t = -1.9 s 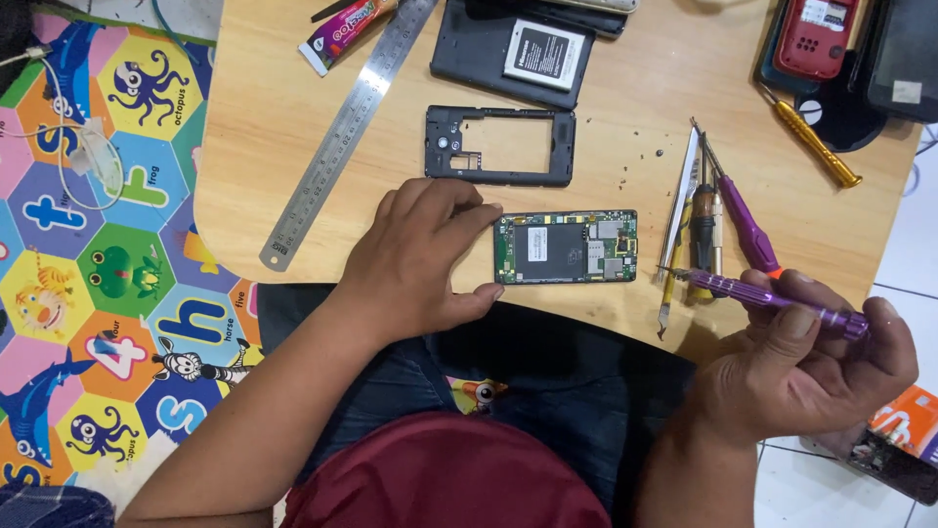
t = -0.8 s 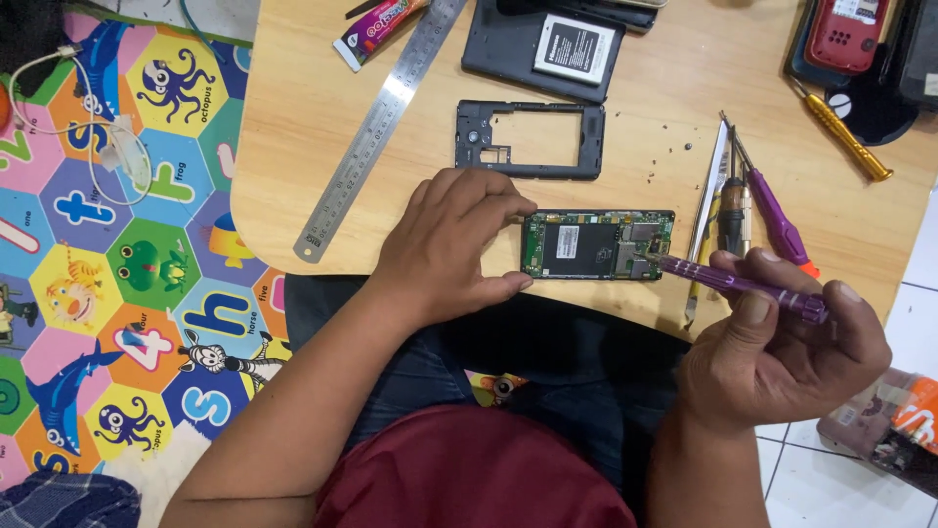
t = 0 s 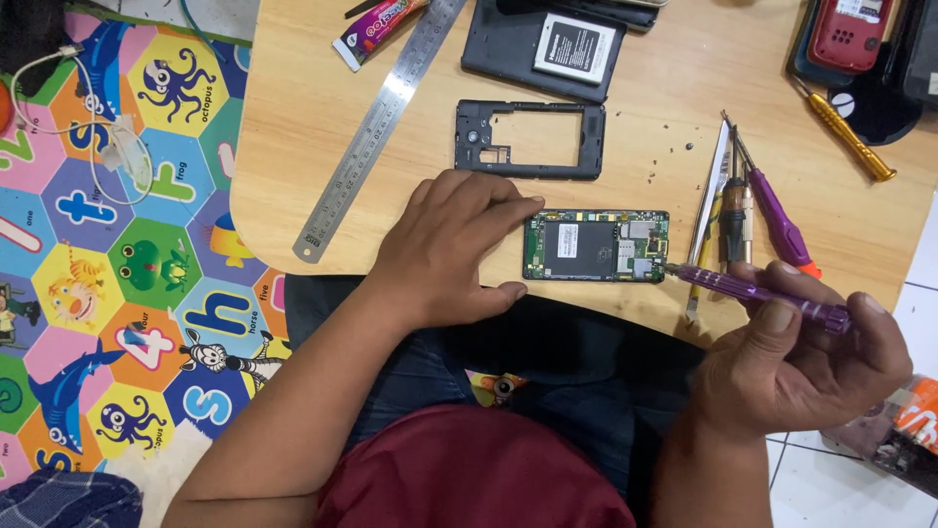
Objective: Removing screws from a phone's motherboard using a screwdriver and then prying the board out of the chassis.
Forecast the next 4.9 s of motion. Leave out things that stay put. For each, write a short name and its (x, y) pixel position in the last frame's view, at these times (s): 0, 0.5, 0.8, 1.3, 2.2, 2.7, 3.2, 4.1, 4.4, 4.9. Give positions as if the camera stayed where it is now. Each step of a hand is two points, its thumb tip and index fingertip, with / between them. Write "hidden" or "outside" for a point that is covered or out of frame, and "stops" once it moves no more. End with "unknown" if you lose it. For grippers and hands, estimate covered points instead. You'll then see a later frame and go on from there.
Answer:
metallic purple screwdriver: (759, 295) (791, 317) (760, 317) (742, 316) (784, 286) (763, 280) (846, 274) (805, 268) stops
left hand: (517, 290)/(538, 206) (537, 269)/(529, 237) (560, 286)/(573, 207) (548, 281)/(572, 211) (551, 281)/(569, 221) (549, 282)/(570, 232) (560, 276)/(569, 216) (554, 279)/(567, 208) (516, 286)/(566, 211) (528, 248)/(522, 253)
right hand: (792, 303)/(858, 312) (826, 323)/(894, 337) (772, 324)/(835, 333) (717, 318)/(806, 334) (771, 280)/(900, 298) (740, 278)/(875, 296) (843, 263)/outside (834, 274)/(838, 256) (816, 281)/(840, 256) (899, 292)/(886, 276)

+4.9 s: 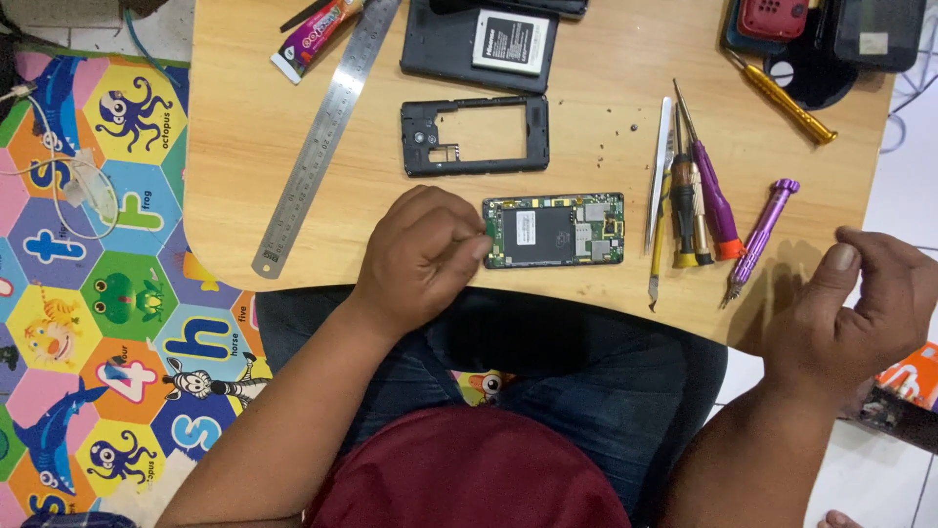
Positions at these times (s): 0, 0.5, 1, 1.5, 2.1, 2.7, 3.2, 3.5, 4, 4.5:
opened phone with green motherboard: (553, 230) (560, 230) (568, 223) (562, 228) (554, 229) (553, 230) (549, 235) (548, 235) (549, 236) (542, 252)
yellow-handled pry tool: (657, 246) (657, 246) (657, 246) (657, 246) (657, 246) (657, 246) (669, 235) (662, 237) (697, 318) (668, 381)
silver tweezers: (658, 172) (658, 172) (658, 172) (658, 172) (658, 172) (658, 172) (658, 172) (628, 182) stops
left hand: (486, 239)/(482, 245) (573, 270)/(588, 212) (585, 254)/(587, 209) (579, 263)/(580, 212) (569, 273)/(583, 209) (517, 269)/(516, 215) (522, 273)/(512, 220) (524, 275)/(510, 217) (536, 231)/(549, 215) (586, 232)/(579, 223)
right hand: (852, 249)/(841, 234) (630, 275)/(635, 279) (645, 247)/(643, 255) (632, 246)/(618, 271) (662, 259)/(667, 265) (695, 257)/(701, 247) (676, 256)/(673, 292) (686, 278)/(696, 283) (699, 370)/(725, 296) (612, 363)/(629, 362)

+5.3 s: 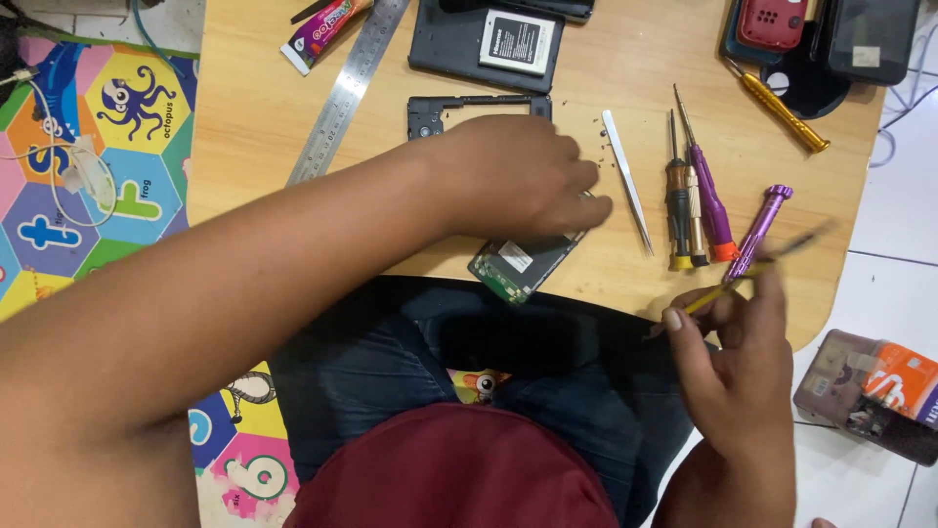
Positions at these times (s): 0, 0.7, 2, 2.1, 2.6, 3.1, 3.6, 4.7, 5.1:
opened phone with green motherboard: (538, 245) (553, 230) (569, 214) (568, 214) (558, 215) (550, 214) (550, 214) (542, 220) (545, 229)
yellow-handled pry tool: (733, 283) (615, 367) (663, 344) (664, 343) (688, 303) (661, 319) (638, 325) (569, 324) (598, 337)
left hand: (554, 200)/(573, 201) (521, 292)/(515, 246) (541, 269)/(535, 214) (542, 268)/(536, 214) (519, 286)/(519, 246) (557, 296)/(548, 283) (502, 287)/(502, 255) (531, 301)/(509, 238) (535, 201)/(570, 176)
right hand: (674, 318)/(742, 253) (588, 318)/(606, 332) (631, 292)/(652, 301) (633, 292)/(653, 299) (643, 299)/(670, 290) (628, 322)/(646, 307) (643, 340)/(645, 295) (552, 298)/(559, 284) (576, 282)/(581, 289)

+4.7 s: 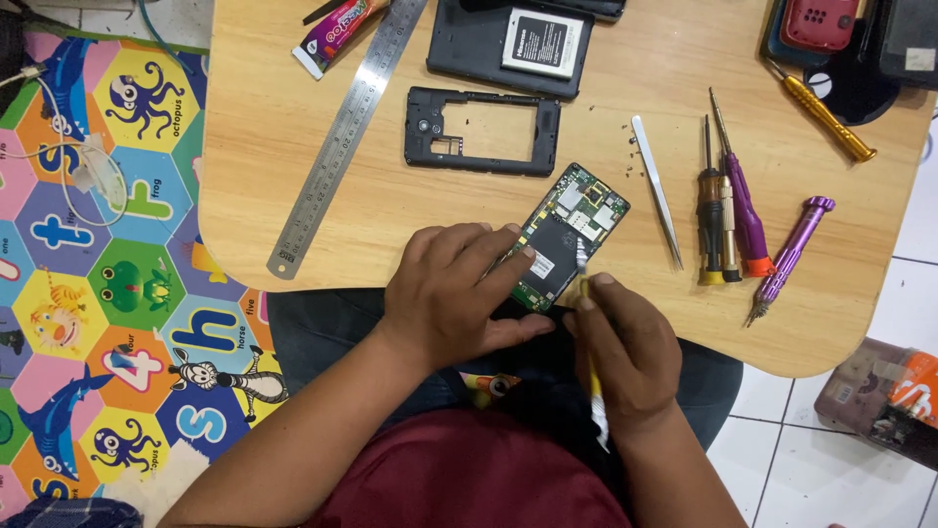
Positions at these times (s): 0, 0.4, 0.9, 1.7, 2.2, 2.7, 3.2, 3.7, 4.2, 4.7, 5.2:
opened phone with green motherboard: (564, 238) (566, 245) (570, 254) (576, 258) (577, 258) (573, 259) (575, 261) (576, 274) (562, 257) (552, 270) (551, 276)
yellow-handled pry tool: (592, 349) (623, 366) (603, 367) (609, 369) (625, 366) (623, 366) (627, 365) (633, 365) (631, 350) (631, 361) (641, 366)
left hand: (551, 319)/(529, 255) (556, 215)/(594, 190) (586, 222)/(571, 227) (597, 234)/(577, 224) (593, 220)/(574, 224) (585, 223)/(573, 221) (588, 220)/(575, 220) (573, 275)/(587, 222) (538, 312)/(585, 231) (531, 317)/(585, 252) (558, 305)/(588, 265)
right hand: (572, 316)/(580, 303) (598, 302)/(605, 310) (591, 304)/(590, 302) (597, 306)/(595, 299) (612, 306)/(606, 304) (604, 306)/(602, 305) (612, 304)/(607, 303) (605, 302)/(610, 298) (618, 327)/(599, 300) (619, 360)/(594, 305) (636, 321)/(621, 290)

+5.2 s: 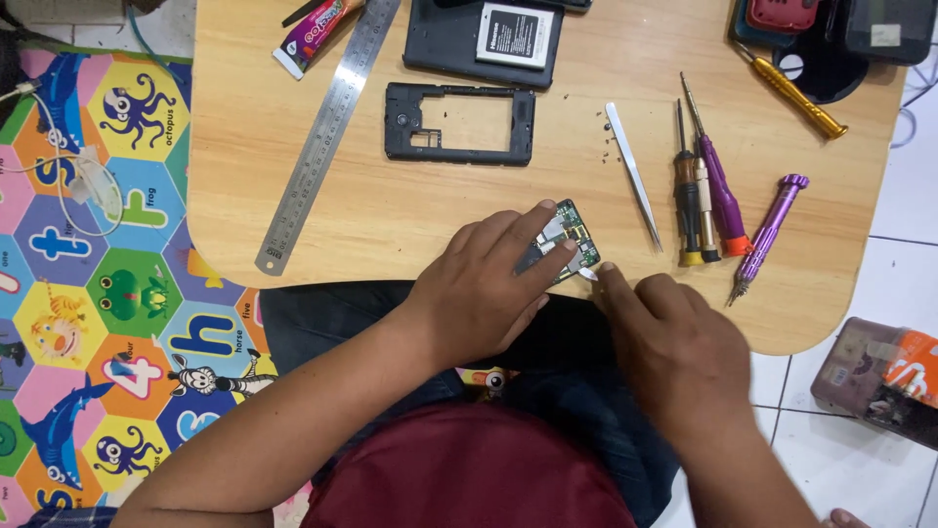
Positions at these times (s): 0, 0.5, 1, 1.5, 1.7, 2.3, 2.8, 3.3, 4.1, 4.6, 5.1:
yellow-handled pry tool: (627, 348) (642, 344) (644, 341) (661, 340) (652, 348) (679, 328) (682, 319) (679, 316) (676, 319) (645, 342) (657, 333)
left hand: (543, 290)/(569, 248) (555, 301)/(567, 247) (574, 272)/(559, 248) (572, 281)/(571, 255) (568, 284)/(567, 257) (554, 288)/(568, 262) (546, 276)/(570, 261) (548, 276)/(571, 262) (545, 292)/(567, 270) (538, 293)/(564, 255) (521, 287)/(569, 258)
right hand: (621, 304)/(605, 273) (616, 283)/(608, 287) (623, 284)/(614, 306) (623, 304)/(624, 320) (612, 309)/(607, 336) (664, 350)/(614, 295) (672, 318)/(616, 284) (644, 303)/(602, 279) (644, 305)/(593, 282) (601, 313)/(581, 291) (625, 332)/(598, 290)

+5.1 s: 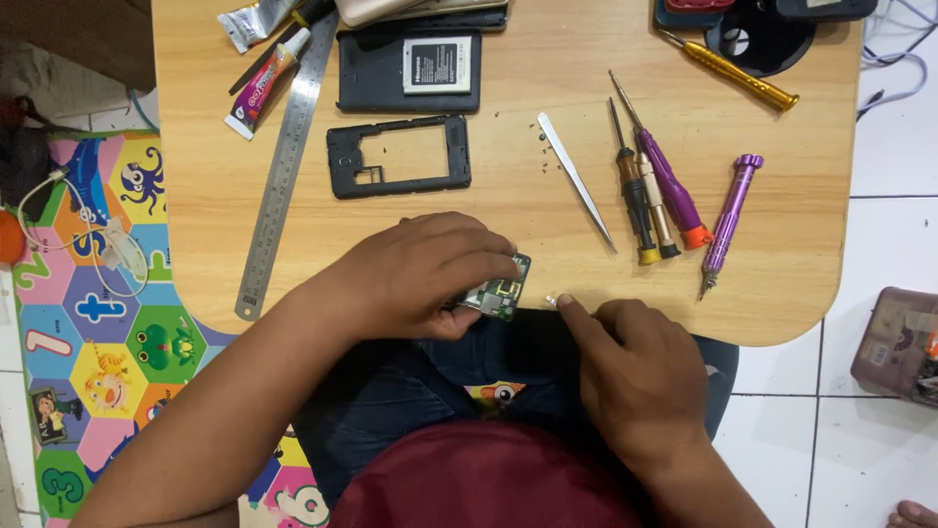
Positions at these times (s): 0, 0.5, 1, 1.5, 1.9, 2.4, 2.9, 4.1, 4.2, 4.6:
opened phone with green motherboard: (467, 273) (478, 290) (492, 263) (478, 269) (474, 266) (479, 259) (489, 262) (504, 263) stops
yellow-handled pry tool: (630, 334) (596, 333) (589, 340) (570, 371) hidden hidden hidden (625, 351) (624, 352) (613, 345)
left hand: (480, 305)/(517, 272) (471, 318)/(516, 265) (473, 313)/(487, 250) (493, 346)/(467, 290) (496, 340)/(466, 302) (489, 333)/(477, 309) (487, 339)/(481, 297) (496, 335)/(490, 308) stops
right hand: (600, 336)/(563, 298) (535, 322)/(536, 257) (539, 318)/(559, 280) (520, 342)/(533, 311) (511, 342)/(522, 316) (507, 341)/(521, 317) (561, 360)/(553, 316) (557, 331)/(524, 327) (555, 327)/(528, 326) (546, 311)/(527, 316)

